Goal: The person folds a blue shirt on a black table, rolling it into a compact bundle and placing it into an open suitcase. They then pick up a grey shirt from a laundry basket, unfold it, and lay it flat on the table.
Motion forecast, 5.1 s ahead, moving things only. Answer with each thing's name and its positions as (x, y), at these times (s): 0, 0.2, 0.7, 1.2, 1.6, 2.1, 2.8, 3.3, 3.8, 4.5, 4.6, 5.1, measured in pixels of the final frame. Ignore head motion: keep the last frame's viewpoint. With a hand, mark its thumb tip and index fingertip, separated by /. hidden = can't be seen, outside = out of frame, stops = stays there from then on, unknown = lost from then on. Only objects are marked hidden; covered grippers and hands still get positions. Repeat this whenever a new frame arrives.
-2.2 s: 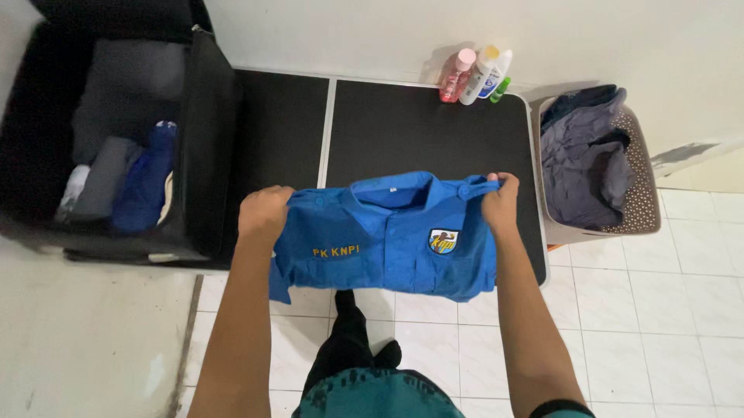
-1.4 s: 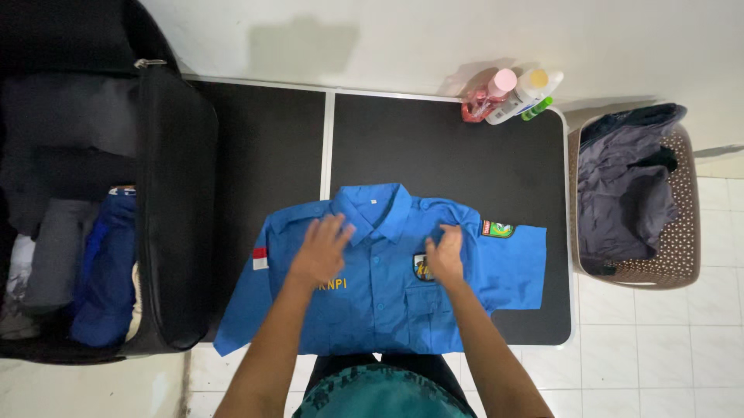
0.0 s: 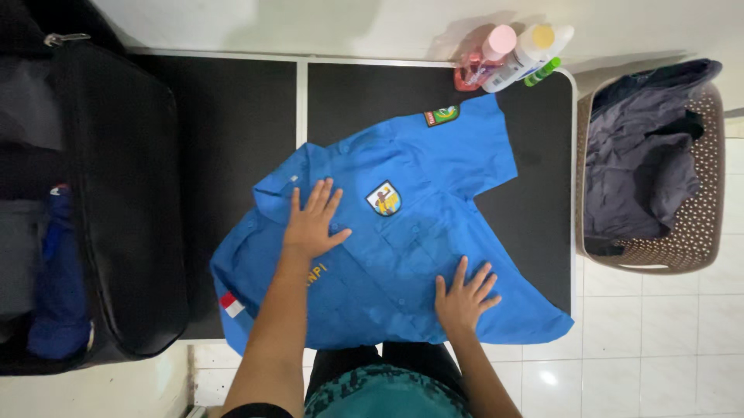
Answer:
blue button-up shirt: (389, 258) (384, 253) (378, 246) (377, 238) (403, 223) (394, 231) (387, 236) (396, 239) (389, 230) (391, 242) (391, 241) (393, 231)
left hand: (348, 231)/(338, 189) (340, 239)/(325, 197) (315, 260)/(281, 233) (332, 231)/(302, 177) (349, 208)/(309, 157) (314, 217)/(282, 180) (328, 183)/(290, 139) (296, 103)/(285, 92) (285, 107)/(279, 89) (292, 209)/(299, 200) (302, 195)/(306, 174) (322, 178)/(304, 136)
right hand: (438, 277)/(466, 258) (439, 275)/(465, 251) (418, 241)/(429, 208) (462, 254)/(484, 230) (485, 207)/(505, 181) (480, 224)/(502, 199) (447, 166)/(468, 146) (370, 93)/(386, 83) (385, 92)/(382, 86) (391, 221)/(378, 209) (378, 217)/(371, 201) (335, 191)/(341, 156)

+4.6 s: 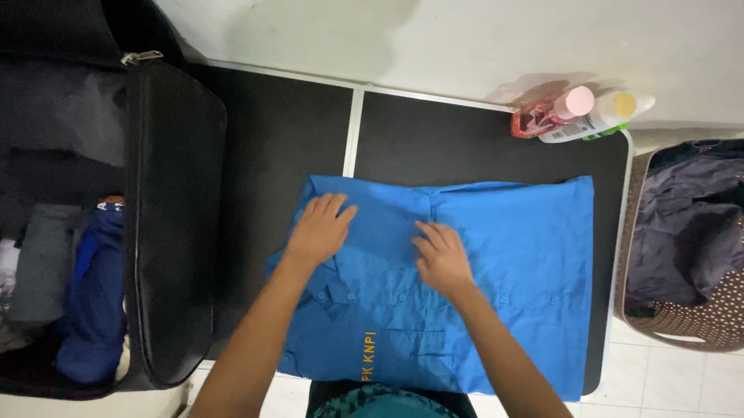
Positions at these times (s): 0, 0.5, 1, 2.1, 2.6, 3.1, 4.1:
blue button-up shirt: (432, 284) (435, 274) (421, 262) (429, 254) (426, 265) stops
left hand: (348, 228)/(353, 207) (368, 211)/(354, 167) (366, 192)/(357, 156) (346, 327)/(324, 294) (329, 331)/(319, 303) (315, 382)/(328, 370) (322, 354)/(327, 340)
right hand: (419, 257)/(415, 240) (379, 226)/(388, 191) (416, 209)/(426, 178) (487, 342)/(502, 315) (462, 361)/(460, 341) (413, 385)/(399, 374) (394, 359)/(399, 354)

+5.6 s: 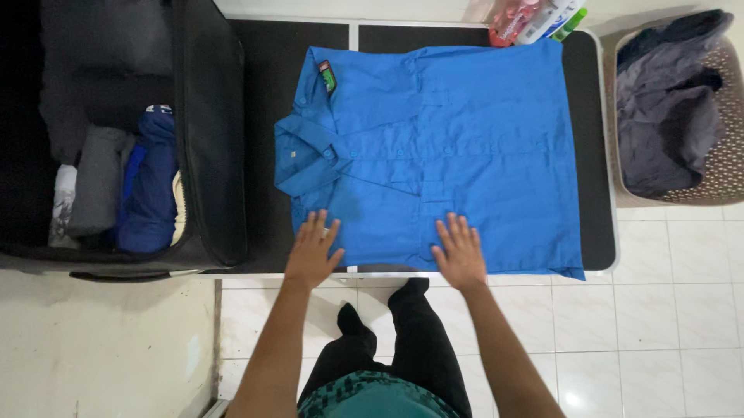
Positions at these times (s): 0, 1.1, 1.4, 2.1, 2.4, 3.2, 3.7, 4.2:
blue button-up shirt: (432, 160) (433, 174) (433, 173) (432, 123) (434, 108) (418, 99) (422, 125) (416, 177)
left hand: (342, 249)/(336, 219) (332, 277)/(331, 247) (333, 272)/(337, 257) (319, 147)/(327, 127) (316, 93)/(326, 74) (317, 45)/(321, 28) (367, 143)/(346, 109) (367, 192)/(345, 163)
right hand: (434, 247)/(442, 219) (536, 276)/(533, 267) (542, 257)/(541, 250) (574, 148)/(570, 138) (575, 97)/(570, 88) (538, 49)/(547, 33) (484, 148)/(498, 123) (484, 194)/(494, 171)

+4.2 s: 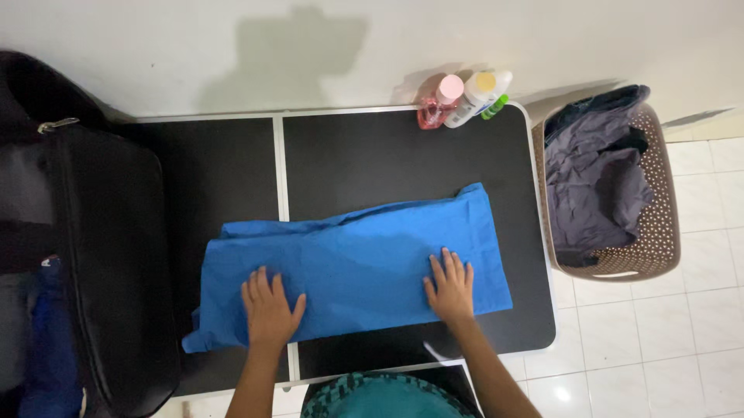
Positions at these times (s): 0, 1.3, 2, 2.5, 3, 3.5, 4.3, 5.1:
blue button-up shirt: (355, 273) (355, 279) (355, 271) (341, 271) (346, 272) (345, 273) (337, 272) (331, 271)
left hand: (305, 296)/(279, 269) (373, 229)/(370, 212) (427, 251)/(426, 214) (466, 194)/(487, 188) (470, 188)/(470, 189) (474, 211)/(471, 210) (462, 214)/(465, 212) (457, 213)/(459, 211)
right hand: (427, 280)/(434, 256) (467, 210)/(460, 201) (461, 243)/(475, 220) (488, 261)/(495, 256) (495, 262)/(500, 255) (492, 269)/(491, 256) (478, 288)/(485, 289) (476, 298)/(492, 287)

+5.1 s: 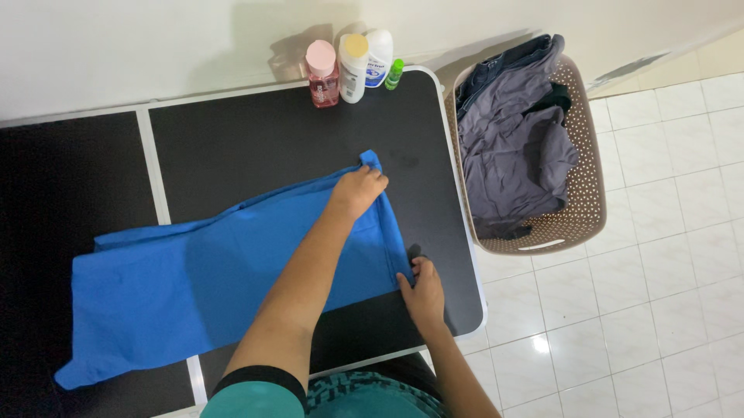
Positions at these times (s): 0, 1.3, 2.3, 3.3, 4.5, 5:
left hand: (375, 187)/(378, 185) (358, 196)/(372, 178) (354, 188)/(351, 167) (348, 186)/(349, 182) (335, 193)/(346, 179) (325, 192)/(330, 183)
right hand: (400, 275)/(416, 261) (378, 274)/(395, 256) (378, 269)/(379, 253) (369, 263)/(382, 250) (366, 254)/(379, 242) (362, 255)/(373, 244)

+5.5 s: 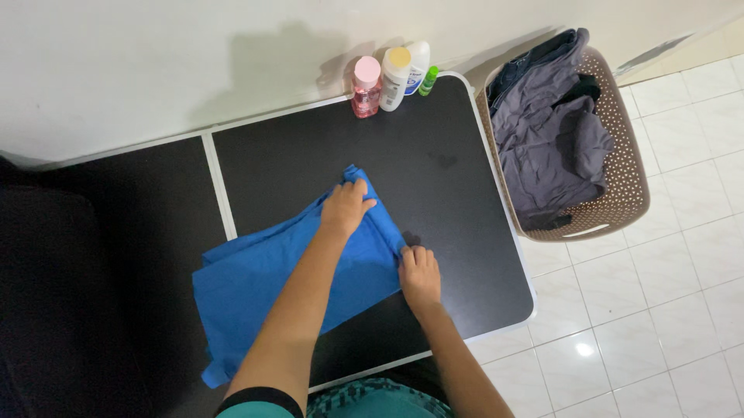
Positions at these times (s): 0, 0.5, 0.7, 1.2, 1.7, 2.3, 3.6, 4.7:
blue button-up shirt: (296, 279) (295, 278) (295, 279) (304, 272) (305, 271) (303, 265) (308, 270) (334, 266)
left hand: (375, 203)/(362, 191) (355, 201)/(362, 186) (361, 195)/(365, 185) (361, 196)/(357, 173) (358, 204)/(365, 196) (359, 206)/(350, 202) (306, 242)/(297, 212) (292, 207)/(284, 181)
right hand: (401, 262)/(403, 248) (392, 261)/(406, 248) (391, 261)/(403, 249) (396, 254)/(404, 241) (386, 256)/(392, 247) (380, 256)/(394, 243) (376, 236)/(380, 219) (342, 192)/(334, 168)

